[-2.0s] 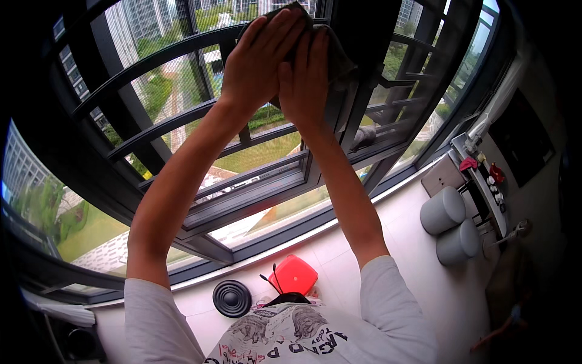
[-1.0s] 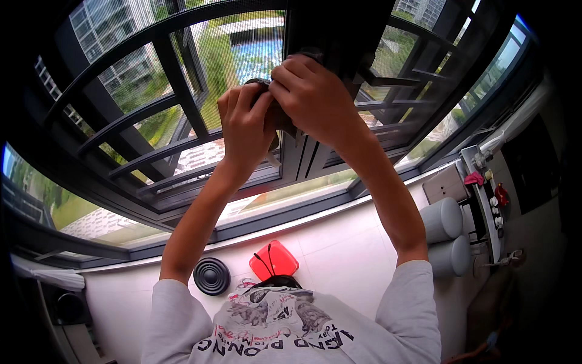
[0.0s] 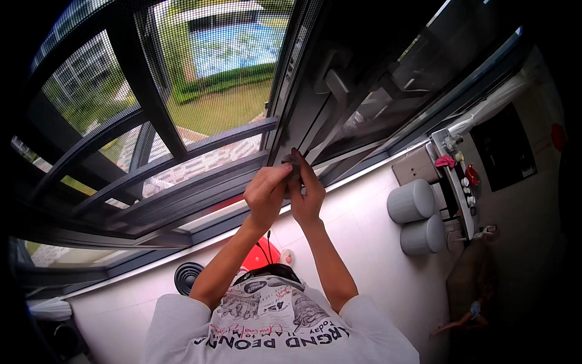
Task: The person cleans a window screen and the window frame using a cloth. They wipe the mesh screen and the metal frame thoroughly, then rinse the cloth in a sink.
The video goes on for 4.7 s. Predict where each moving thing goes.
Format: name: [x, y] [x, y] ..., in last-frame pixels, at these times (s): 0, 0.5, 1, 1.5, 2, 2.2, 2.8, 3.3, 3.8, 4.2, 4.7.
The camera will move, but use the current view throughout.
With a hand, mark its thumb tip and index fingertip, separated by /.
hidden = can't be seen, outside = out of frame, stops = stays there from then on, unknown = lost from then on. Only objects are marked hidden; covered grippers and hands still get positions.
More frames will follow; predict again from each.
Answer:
gray cleaning cloth: [291, 167] [316, 117] [312, 132] [296, 154] [242, 262] [229, 268] [163, 274] [62, 219] [53, 184] [131, 201] [130, 206]
left hand: [281, 174]/[286, 166] [300, 127]/[302, 122] [298, 135]/[302, 128] [289, 174]/[291, 168] [232, 261]/[227, 269] [219, 271]/[212, 272] [140, 276]/[136, 277] [41, 225]/[33, 225] unknown
right hand: [292, 177]/[297, 154] [316, 129]/[320, 103] [307, 141]/[329, 113] [294, 172]/[303, 151] [249, 249]/[237, 243] [240, 266]/[228, 256] [188, 267]/[179, 257] [63, 176]/[59, 162] [43, 160]/[23, 132] [150, 208]/[127, 203] [149, 218]/[132, 207]

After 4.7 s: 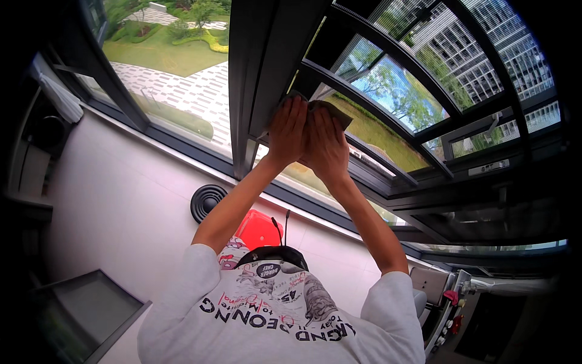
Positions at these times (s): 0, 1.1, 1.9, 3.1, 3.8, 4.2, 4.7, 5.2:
gray cleaning cloth: [310, 111] [286, 110] [338, 175] [256, 149] [280, 139] [350, 72] [411, 57] [388, 70]
left hand: [309, 125]/[303, 101] [288, 138]/[286, 119] [334, 187]/[342, 176] [252, 148]/[254, 140] [266, 137]/[264, 129] [335, 70]/[342, 49] unknown
right hand: [312, 136]/[312, 114] [294, 134]/[288, 114] [337, 191]/[341, 179] [263, 158]/[266, 141] [286, 154]/[299, 128] [342, 97]/[370, 73] [471, 24]/[500, 19] [428, 31]/[462, 13]

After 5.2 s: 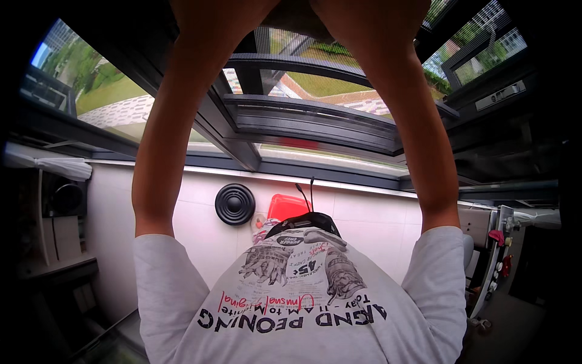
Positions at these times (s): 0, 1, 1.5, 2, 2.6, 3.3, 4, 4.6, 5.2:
gray cleaning cloth: [293, 16] [419, 43] [370, 113] [431, 81] [442, 121] [471, 91] [474, 129] [390, 67] [404, 123]

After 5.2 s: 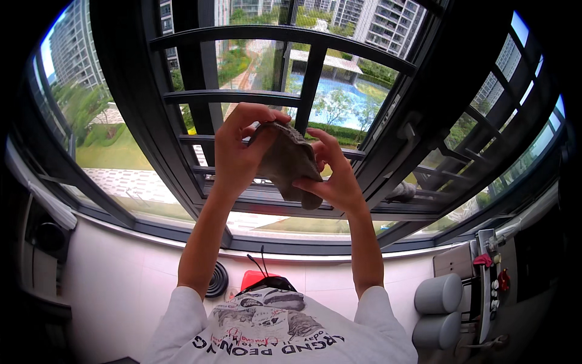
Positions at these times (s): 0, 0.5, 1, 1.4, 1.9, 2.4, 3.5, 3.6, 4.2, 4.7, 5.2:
gray cleaning cloth: [286, 160] [305, 103] [297, 90] [283, 158] [277, 147] [265, 114] [225, 92] [221, 90] [243, 185] [207, 29] [212, 76]
left hand: [272, 127]/[270, 117] [269, 63]/[269, 54] [285, 73]/[280, 43] [275, 162]/[275, 151] [269, 157]/[270, 140] [265, 86]/[260, 55] unknown
right hand: [297, 177]/[308, 137] [352, 73]/[353, 72] [297, 87]/[324, 62] [278, 168]/[292, 153] [271, 158]/[287, 141] [268, 96]/[288, 66] unknown

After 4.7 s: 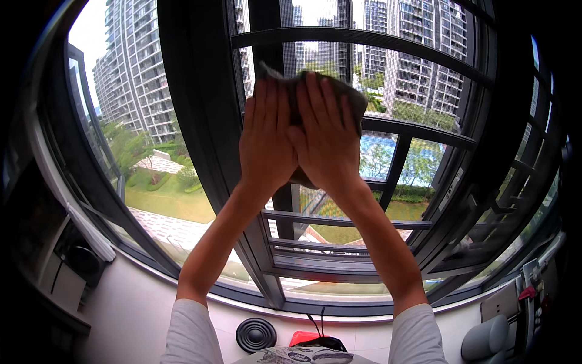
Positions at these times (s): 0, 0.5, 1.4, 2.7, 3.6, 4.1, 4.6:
gray cleaning cloth: [298, 105] [298, 152] [451, 9] [367, 132] [150, 360] [111, 338] [75, 312]
left hand: [296, 122]/[281, 86] [297, 180]/[286, 152] [436, 24]/outside [249, 330]/[243, 319] outside/[135, 357] [99, 328]/[100, 326] [64, 315]/[68, 314]
right hand: [289, 125]/[302, 89] [284, 185]/[293, 152] [429, 13]/[456, 2] [363, 134]/[364, 105] [146, 343]/[140, 342] [116, 319]/[113, 332] [77, 295]/[80, 299]

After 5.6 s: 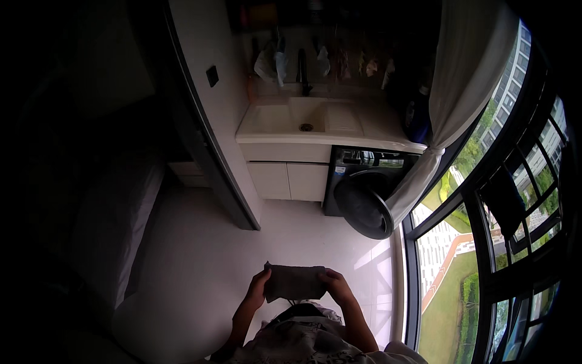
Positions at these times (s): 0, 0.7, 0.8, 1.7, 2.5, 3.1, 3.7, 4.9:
gray cleaning cloth: [296, 282] [308, 136] [307, 123] [305, 153] [303, 154] [306, 155] [304, 153] [307, 138]
left hand: [267, 266]/[276, 266] [289, 124]/[298, 126] [288, 114]/[295, 117] [289, 163]/[286, 163] [291, 162]/[288, 165] [295, 166]/[292, 168] [294, 165]/[291, 166] [291, 137]/[292, 139]
right hand: [320, 275]/[315, 272] [329, 136]/[327, 132] [327, 121]/[325, 118] [315, 97]/[314, 94] [313, 161]/[322, 157] [320, 162]/[323, 163] [320, 152]/[320, 153] [325, 138]/[323, 136]

